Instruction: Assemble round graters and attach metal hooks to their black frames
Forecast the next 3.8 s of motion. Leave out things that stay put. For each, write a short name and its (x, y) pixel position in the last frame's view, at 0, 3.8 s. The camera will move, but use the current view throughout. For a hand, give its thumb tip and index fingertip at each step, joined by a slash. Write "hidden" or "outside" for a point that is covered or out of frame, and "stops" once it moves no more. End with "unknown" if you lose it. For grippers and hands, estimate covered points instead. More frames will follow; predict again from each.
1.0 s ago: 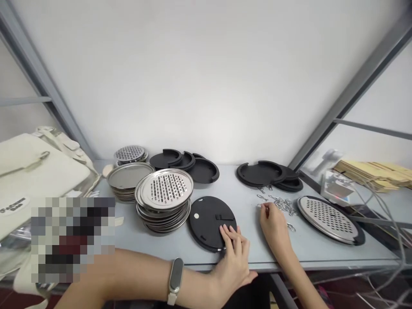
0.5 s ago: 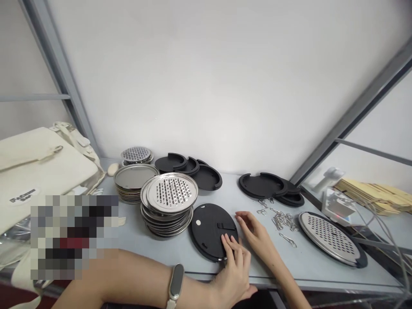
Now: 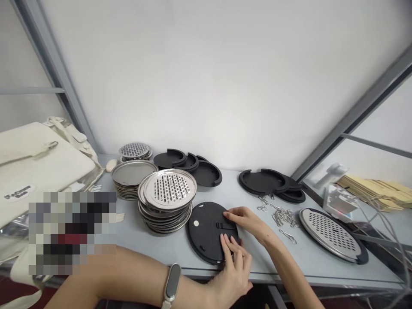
round grater with black frame: (212, 233) (349, 229)
left hand: (256, 277)/(244, 241) (243, 290)/(257, 278)
right hand: (223, 214)/(229, 225) (328, 248)/(323, 240)

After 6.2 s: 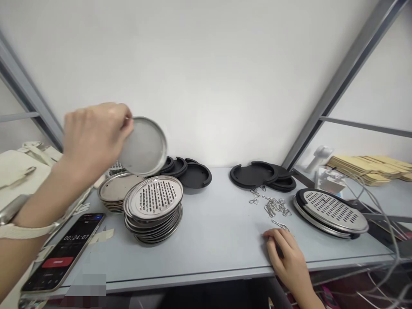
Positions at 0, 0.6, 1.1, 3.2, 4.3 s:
solid round metal tray: (142, 147) (214, 215) (205, 223) stops
small perforated metal disc: (121, 161) (121, 161) (121, 161) (175, 165) (211, 229)
left hand: (133, 118)/(127, 119) (210, 186)/(216, 191) (210, 196)/(213, 201) (162, 164)/(164, 168) (184, 254)/(199, 252)
right hand: (269, 241)/(266, 241) (270, 239)/(266, 241) (270, 240)/(267, 242) (271, 242)/(270, 232) (230, 245)/(219, 237)

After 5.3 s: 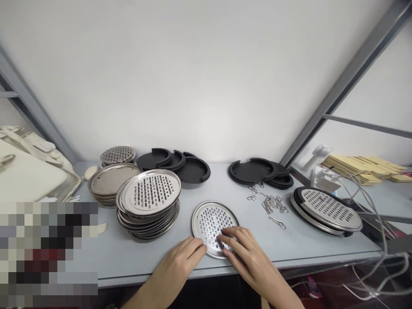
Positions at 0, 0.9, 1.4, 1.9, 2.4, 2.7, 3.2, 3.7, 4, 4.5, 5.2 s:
right hand: (227, 252)/(219, 242) (228, 240)/(220, 239) (225, 244)/(213, 238) (227, 244)/(226, 242) (231, 240)/(228, 241) (229, 243)/(228, 246) (226, 246)/(223, 247) (227, 244)/(224, 246) (224, 244)/(222, 245) (224, 243)/(221, 246) (222, 242)/(226, 238)

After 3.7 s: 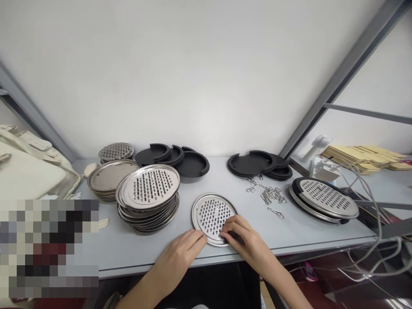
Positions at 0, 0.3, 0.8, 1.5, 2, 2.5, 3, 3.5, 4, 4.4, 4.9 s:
right hand: (226, 234)/(224, 236) (223, 234)/(221, 235) (223, 233)/(220, 236) (221, 232)/(225, 229) (222, 240)/(226, 227) (224, 243)/(230, 230) (226, 237)/(230, 231) (228, 237)/(228, 230) (220, 195)/(218, 194) (217, 196)/(212, 201) (217, 198)/(212, 203)

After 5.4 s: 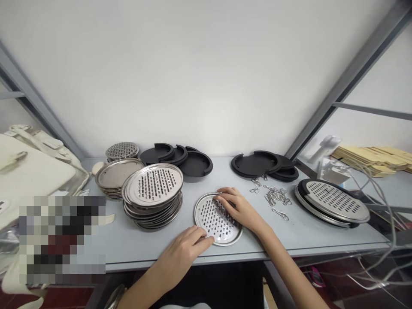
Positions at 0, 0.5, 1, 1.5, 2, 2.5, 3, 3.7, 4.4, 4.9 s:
solid round metal tray: (218, 219) (219, 220) (220, 221) (218, 221) (219, 215) (219, 214) (220, 214) (221, 215) (228, 227) hidden
small perforated metal disc: (218, 219) (219, 219) (220, 220) (218, 220) (219, 214) (219, 213) (220, 213) (221, 214) (229, 228) hidden
rimmed metal grater lid: (154, 185) (154, 185) (154, 185) (154, 185) (154, 185) (152, 185) (152, 184) (156, 169) (246, 203) (222, 210)
left hand: (199, 246)/(217, 242) (191, 242)/(208, 233) (154, 210)/(159, 204) (132, 189)/(137, 185) (131, 156)/(133, 156) (163, 168)/(162, 167) (158, 164)/(156, 166) (157, 143)/(159, 143) (254, 199)/(255, 199) (209, 224)/(222, 225)
right hand: (220, 198)/(214, 201) (222, 197)/(218, 199) (222, 197)/(219, 199) (222, 196)/(218, 199) (223, 195)/(219, 196) (224, 195)/(219, 195) (224, 196)/(219, 195) (226, 195)/(220, 190) (238, 189)/(226, 189) (234, 192)/(228, 188)

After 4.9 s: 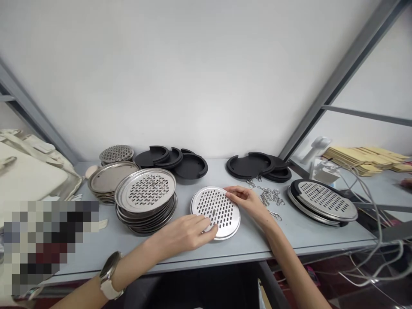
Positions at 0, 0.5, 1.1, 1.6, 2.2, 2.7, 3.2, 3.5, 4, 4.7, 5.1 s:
left hand: (203, 227)/(215, 228) (196, 228)/(216, 225) (199, 235)/(213, 229) (198, 235)/(202, 218) (198, 234)/(202, 216) (198, 234)/(200, 217) (198, 233)/(201, 216) (200, 233)/(200, 217) (199, 233)/(199, 216) (194, 228)/(199, 211) (201, 229)/(196, 208)
right hand: (228, 194)/(223, 190) (226, 195)/(222, 192) (227, 196)/(224, 197) (224, 195)/(219, 196) (219, 195)/(216, 192) (198, 186)/(201, 192) (200, 186)/(199, 188) (202, 185)/(201, 188) (208, 180)/(208, 185) (214, 176)/(225, 192) (215, 174)/(226, 187)

